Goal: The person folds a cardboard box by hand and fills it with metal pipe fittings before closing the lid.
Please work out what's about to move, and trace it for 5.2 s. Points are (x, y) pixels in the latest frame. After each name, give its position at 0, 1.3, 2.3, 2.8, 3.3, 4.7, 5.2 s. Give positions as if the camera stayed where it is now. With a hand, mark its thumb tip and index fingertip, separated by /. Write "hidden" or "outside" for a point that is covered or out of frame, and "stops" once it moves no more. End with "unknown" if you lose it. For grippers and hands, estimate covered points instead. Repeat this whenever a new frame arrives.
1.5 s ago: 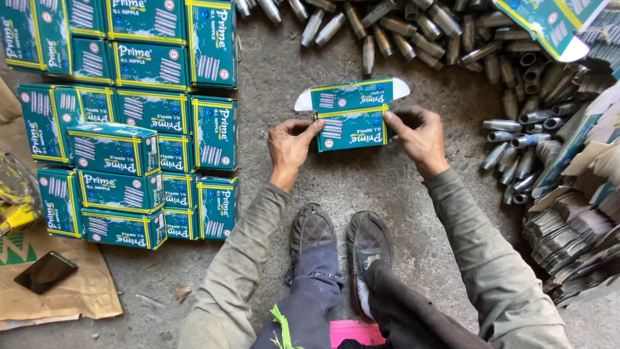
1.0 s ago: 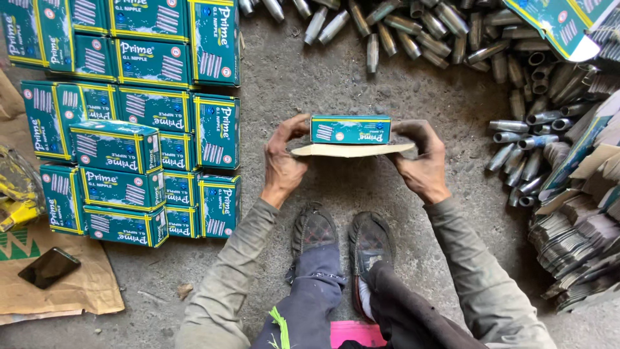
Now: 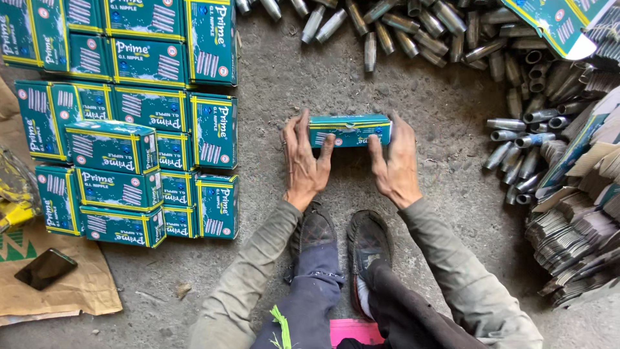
teal Prime cardboard box: (350, 131) (350, 132) (356, 142) (323, 132) (124, 95) (107, 110) (119, 95)
left hand: (331, 136)/(306, 110) (315, 138)/(312, 106) (321, 119)/(325, 115) (313, 147)/(329, 118) (118, 105)/(105, 54) (146, 89)/(117, 81) (151, 88)/(125, 76)
right hand: (373, 138)/(390, 115) (387, 132)/(395, 100) (367, 164)/(373, 124) (335, 143)/(349, 142) (358, 167)/(355, 152) unknown

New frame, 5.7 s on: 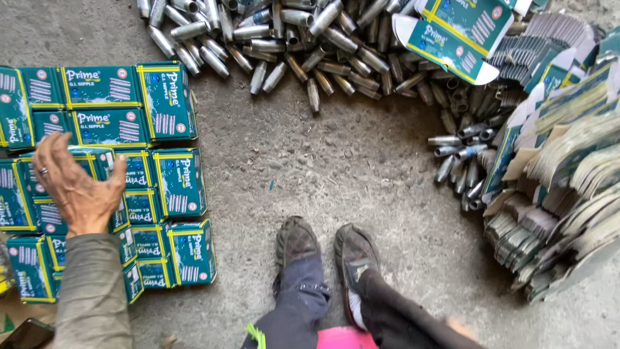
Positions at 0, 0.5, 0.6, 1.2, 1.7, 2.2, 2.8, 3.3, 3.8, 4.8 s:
teal Prime cardboard box: (457, 31) (454, 23) (457, 17) (508, 49) (322, 129) (278, 132) (272, 110) (287, 109) (296, 129) (240, 138)
left hand: (117, 155)/(70, 135) (277, 131)/(260, 110) (285, 138)/(271, 117) (271, 125)/(270, 93) (280, 136)/(262, 117) (241, 145)/(253, 130) (204, 132)/(229, 113) (233, 138)/(244, 125) (221, 158)/(245, 124) (231, 132)/(256, 104)
right hand: (426, 307)/(444, 320) (401, 55)/(407, 7) (402, 54)/(408, 10) (520, 40)/(539, 18) (335, 128)/(334, 132) (315, 120)/(330, 101) (284, 184)/(304, 150) (307, 179)/(312, 162) (290, 177)/(293, 180) (283, 170)/(304, 140)

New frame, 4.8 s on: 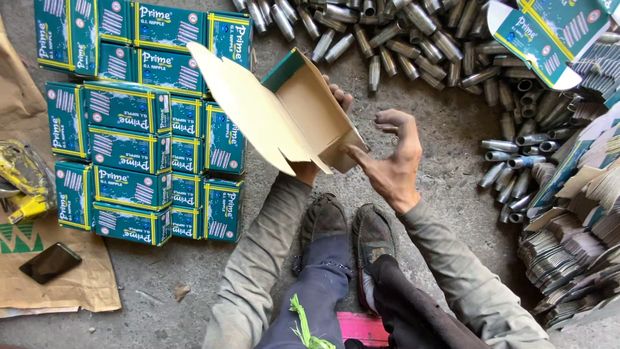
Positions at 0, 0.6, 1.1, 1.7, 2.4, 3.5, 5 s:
teal Prime cardboard box: (291, 111) (307, 126) (355, 140) (370, 151) (371, 147) (375, 149) (376, 149)
left hand: (295, 99)/(324, 76) (301, 108)/(329, 95) (315, 144)/(330, 121) (339, 144)/(331, 130) (339, 142)/(335, 133) (340, 146)/(331, 152) (337, 132)/(333, 109)
right hand: (347, 144)/(375, 117) (375, 160)/(373, 135) (354, 148)/(359, 161) (395, 139)/(412, 132) (380, 171)/(414, 119) (417, 31)/(423, 10) (356, 126)/(371, 110)

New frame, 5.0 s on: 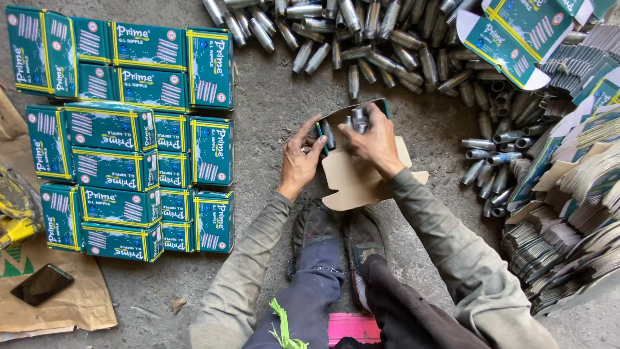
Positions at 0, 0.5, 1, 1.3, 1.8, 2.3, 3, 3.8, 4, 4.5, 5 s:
teal Prime cardboard box: (360, 153) (356, 154) (360, 153) (365, 153) (364, 155) (364, 155) (364, 152) (363, 153) (363, 152) (359, 153) (305, 151)
handful of metal pipe fittings: (349, 126) (343, 131) (339, 132) (339, 132) (339, 132) (339, 132) (339, 132) (339, 132) (339, 132) (332, 131) (284, 129)
handful of metal pipe fittings: hidden hidden hidden hidden hidden (404, 80) (412, 80) (365, 120) (365, 120) (360, 121) (310, 122)
metal pipe fitting: hidden hidden hidden hidden hidden hidden hidden hidden (431, 203) (431, 203) (428, 223)
metal pipe fitting: hidden hidden hidden hidden hidden hidden hidden hidden (428, 94) (451, 110) hidden
left hand: (322, 138)/(317, 116) (323, 137)/(318, 115) (324, 138)/(318, 116) (326, 139)/(320, 116) (324, 140)/(319, 117) (323, 140)/(319, 118) (324, 139)/(319, 117) (322, 138)/(316, 117) (322, 138)/(316, 118) (313, 138)/(309, 120) (264, 135)/(261, 115)
right hand: (340, 131)/(354, 115) (356, 130)/(364, 115) (373, 117)/(378, 105) (400, 82)/(404, 29) (402, 76)/(403, 28) (402, 90)/(402, 42) (401, 86)/(410, 68) (378, 133)/(382, 118) (423, 104)/(439, 93) (434, 123)/(445, 115) (432, 237)/(437, 221)

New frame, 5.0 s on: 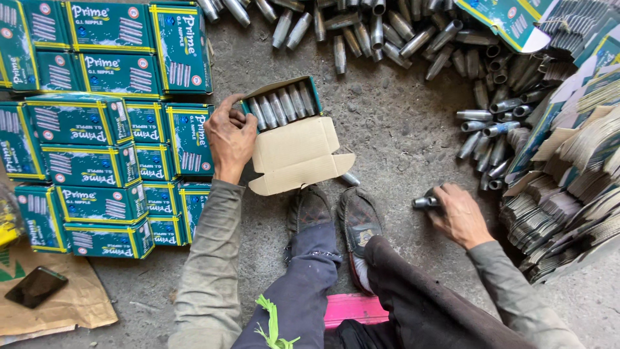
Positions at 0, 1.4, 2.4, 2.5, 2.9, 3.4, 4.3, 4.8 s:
teal Prime cardboard box: (293, 134) (344, 141) stops
handful of metal pipe fittings: (295, 102) hidden (353, 106) (353, 106) hidden hidden hidden hidden
metal pipe fitting: (425, 203) (329, 114) (331, 115) (331, 115) (331, 115) hidden hidden hidden
handful of metal pipe fittings: hidden hidden (371, 32) (371, 36) (395, 85) (351, 112) stops
left hand: (247, 119)/(242, 98) (310, 122)/(303, 104) (330, 119)/(306, 104) (329, 118)/(305, 104) (330, 122)/(307, 102) (328, 121)/(305, 100) (297, 145)/(293, 104) (323, 149)/(309, 100)
right hand: (429, 215)/(434, 199) (338, 119)/(339, 106) (375, 52)/(387, 24) (377, 53)/(387, 28) (380, 93)/(392, 78) (346, 119)/(363, 110) (381, 99)/(387, 97) (383, 131)/(370, 84)

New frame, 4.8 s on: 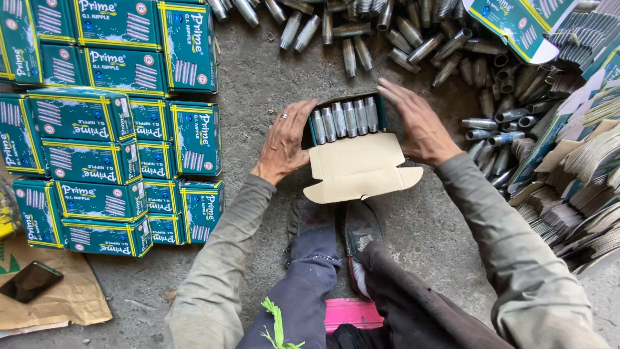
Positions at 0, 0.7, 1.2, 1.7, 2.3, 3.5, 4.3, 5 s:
teal Prime cardboard box: (355, 145) (348, 138) (348, 109) (348, 109) (346, 118) (344, 119) (346, 124) (343, 124)
left hand: (329, 152)/(318, 103) (325, 160)/(299, 126) (319, 117)/(300, 104) (316, 102)/(309, 101) (314, 112)/(306, 111) (324, 126)/(304, 99) (320, 143)/(306, 99) (317, 119)/(317, 109)
right hand: (390, 137)/(379, 89) (378, 154)/(384, 122) (378, 115)/(389, 106) (381, 103)/(384, 99) (375, 112)/(383, 109) (365, 121)/(383, 92) (380, 138)/(382, 101) (382, 113)/(377, 102)

